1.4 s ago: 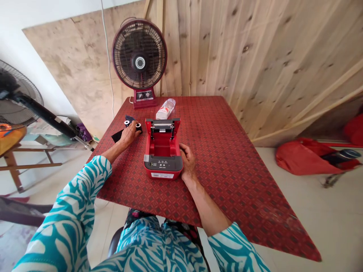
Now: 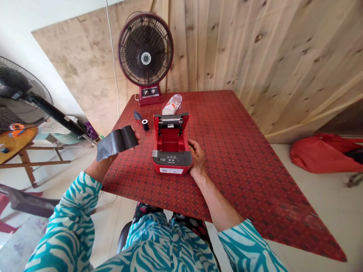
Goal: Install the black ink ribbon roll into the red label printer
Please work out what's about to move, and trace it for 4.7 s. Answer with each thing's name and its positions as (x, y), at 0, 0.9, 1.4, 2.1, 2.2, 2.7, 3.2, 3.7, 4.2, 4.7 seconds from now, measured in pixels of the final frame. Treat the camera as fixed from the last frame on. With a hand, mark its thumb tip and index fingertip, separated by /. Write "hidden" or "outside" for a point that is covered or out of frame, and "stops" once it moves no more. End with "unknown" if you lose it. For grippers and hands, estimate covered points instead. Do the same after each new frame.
black ink ribbon roll: (128, 138) (170, 140) (169, 144) (168, 149) (168, 150) (167, 152) (169, 153) hidden hidden hidden
left hand: (122, 129)/(132, 133) (171, 143)/(172, 137) (168, 146)/(172, 145) (149, 123)/(149, 118) (152, 123)/(152, 115) (154, 131)/(157, 117) (154, 133)/(157, 121) (158, 143)/(159, 137) (156, 145)/(154, 125) (157, 150)/(159, 129)
right hand: (188, 145)/(185, 141) (187, 145)/(183, 139) (187, 145)/(183, 139) (173, 160)/(171, 150) (174, 157)/(170, 155) (176, 168)/(172, 168) (175, 171)/(171, 172) (174, 178)/(171, 174) (186, 144)/(188, 136) (189, 146)/(189, 137)

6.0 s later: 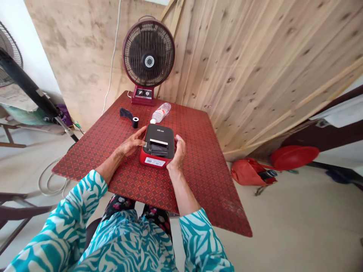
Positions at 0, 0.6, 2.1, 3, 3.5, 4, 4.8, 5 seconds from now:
red label printer with black lid: (158, 146) (157, 141) (158, 139) stops
black ink ribbon roll: hidden hidden (167, 132) (170, 132) (123, 124) (120, 128) stops
black ink ribbon roll: (135, 122) (135, 122) (135, 122) (135, 122) (135, 122) (135, 122) (135, 117) (134, 112)
left hand: (145, 144)/(151, 126) (146, 138)/(151, 125) (157, 137)/(160, 136) (161, 133)/(161, 132) (120, 127)/(114, 121) (117, 130)/(115, 123) (135, 118)/(132, 113) (134, 111)/(131, 108)
right hand: (180, 141)/(176, 136) (178, 136)/(174, 132) (173, 136)/(169, 133) (171, 136)/(167, 133) stops

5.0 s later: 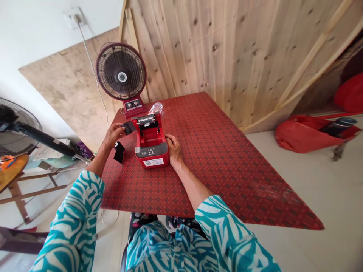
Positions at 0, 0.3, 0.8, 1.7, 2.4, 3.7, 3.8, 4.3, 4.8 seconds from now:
black ink ribbon roll: (124, 129) (117, 141) (121, 144) (151, 139) (152, 142) (148, 145) stops
left hand: (125, 128)/(122, 127) (114, 138)/(118, 134) (115, 143)/(123, 131) (152, 141)/(154, 138) (132, 130)/(131, 127) (132, 131)/(136, 122) (132, 131)/(136, 122) (132, 131)/(135, 122) (130, 134)/(136, 124)
right hand: (167, 139)/(163, 136) (168, 139)/(164, 137) (168, 140)/(164, 137) (167, 139)/(163, 136) (169, 138)/(165, 136) (163, 152)/(156, 145) (163, 153)/(156, 146) (158, 149)/(156, 151) (156, 157)/(157, 160)

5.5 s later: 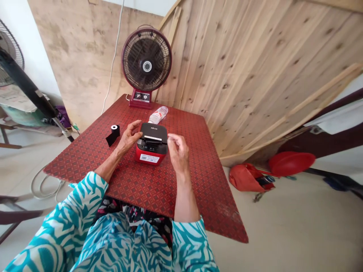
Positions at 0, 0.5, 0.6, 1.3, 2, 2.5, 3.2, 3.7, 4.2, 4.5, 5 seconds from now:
black ink ribbon roll: hidden hidden hidden hidden (153, 140) (153, 140) (152, 137) (155, 135) (130, 115) (133, 125) (133, 123)
left hand: (143, 134)/(142, 122) (143, 135)/(144, 123) (143, 136)/(144, 124) (139, 142)/(142, 124) (140, 143)/(143, 127) (143, 137)/(147, 130) (150, 140)/(153, 142) (152, 139)/(159, 135) (128, 117)/(129, 110) (131, 125)/(134, 121) (112, 134)/(115, 127)

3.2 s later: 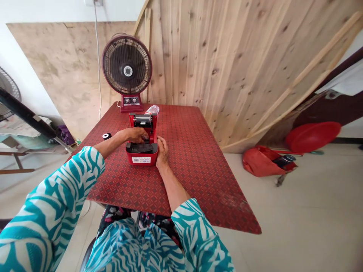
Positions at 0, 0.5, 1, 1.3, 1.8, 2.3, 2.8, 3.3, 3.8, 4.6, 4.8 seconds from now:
black ink ribbon roll: (107, 138) (107, 138) (107, 138) (107, 138) (107, 140) (115, 132) (144, 138) (144, 141) (145, 143) (141, 141) (140, 142)
black ink ribbon roll: (143, 139) (145, 136) (117, 122) (124, 131) stops
left hand: (142, 143)/(146, 144) (144, 141)/(151, 136) (117, 125)/(117, 118) (124, 132)/(126, 127) (105, 144)/(108, 136) (116, 134)/(119, 132) (143, 140)/(146, 142) (140, 141)/(141, 137) (140, 145)/(139, 144) (137, 160)/(140, 155) (137, 160)/(140, 155)
right hand: (158, 140)/(156, 137) (159, 139)/(156, 137) (160, 140)/(157, 138) (160, 140)/(157, 139) (159, 140)/(158, 138) (159, 139)/(157, 138) (157, 139)/(155, 136) (158, 139)/(155, 137) (158, 139)/(156, 137) (161, 121)/(162, 119) (157, 116)/(154, 118)

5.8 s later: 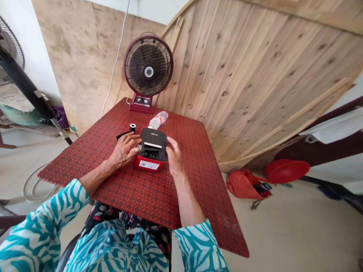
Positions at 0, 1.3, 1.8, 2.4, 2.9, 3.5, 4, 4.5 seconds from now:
black ink ribbon roll: hidden hidden (153, 144) (153, 144) (157, 144) (127, 111) (125, 126) (131, 131)
left hand: (138, 149)/(142, 143) (140, 148)/(142, 137) (139, 149)/(144, 138) (151, 139)/(155, 142) (151, 147)/(155, 148) (122, 116)/(124, 108) (123, 127)/(123, 121) (131, 130)/(134, 128)

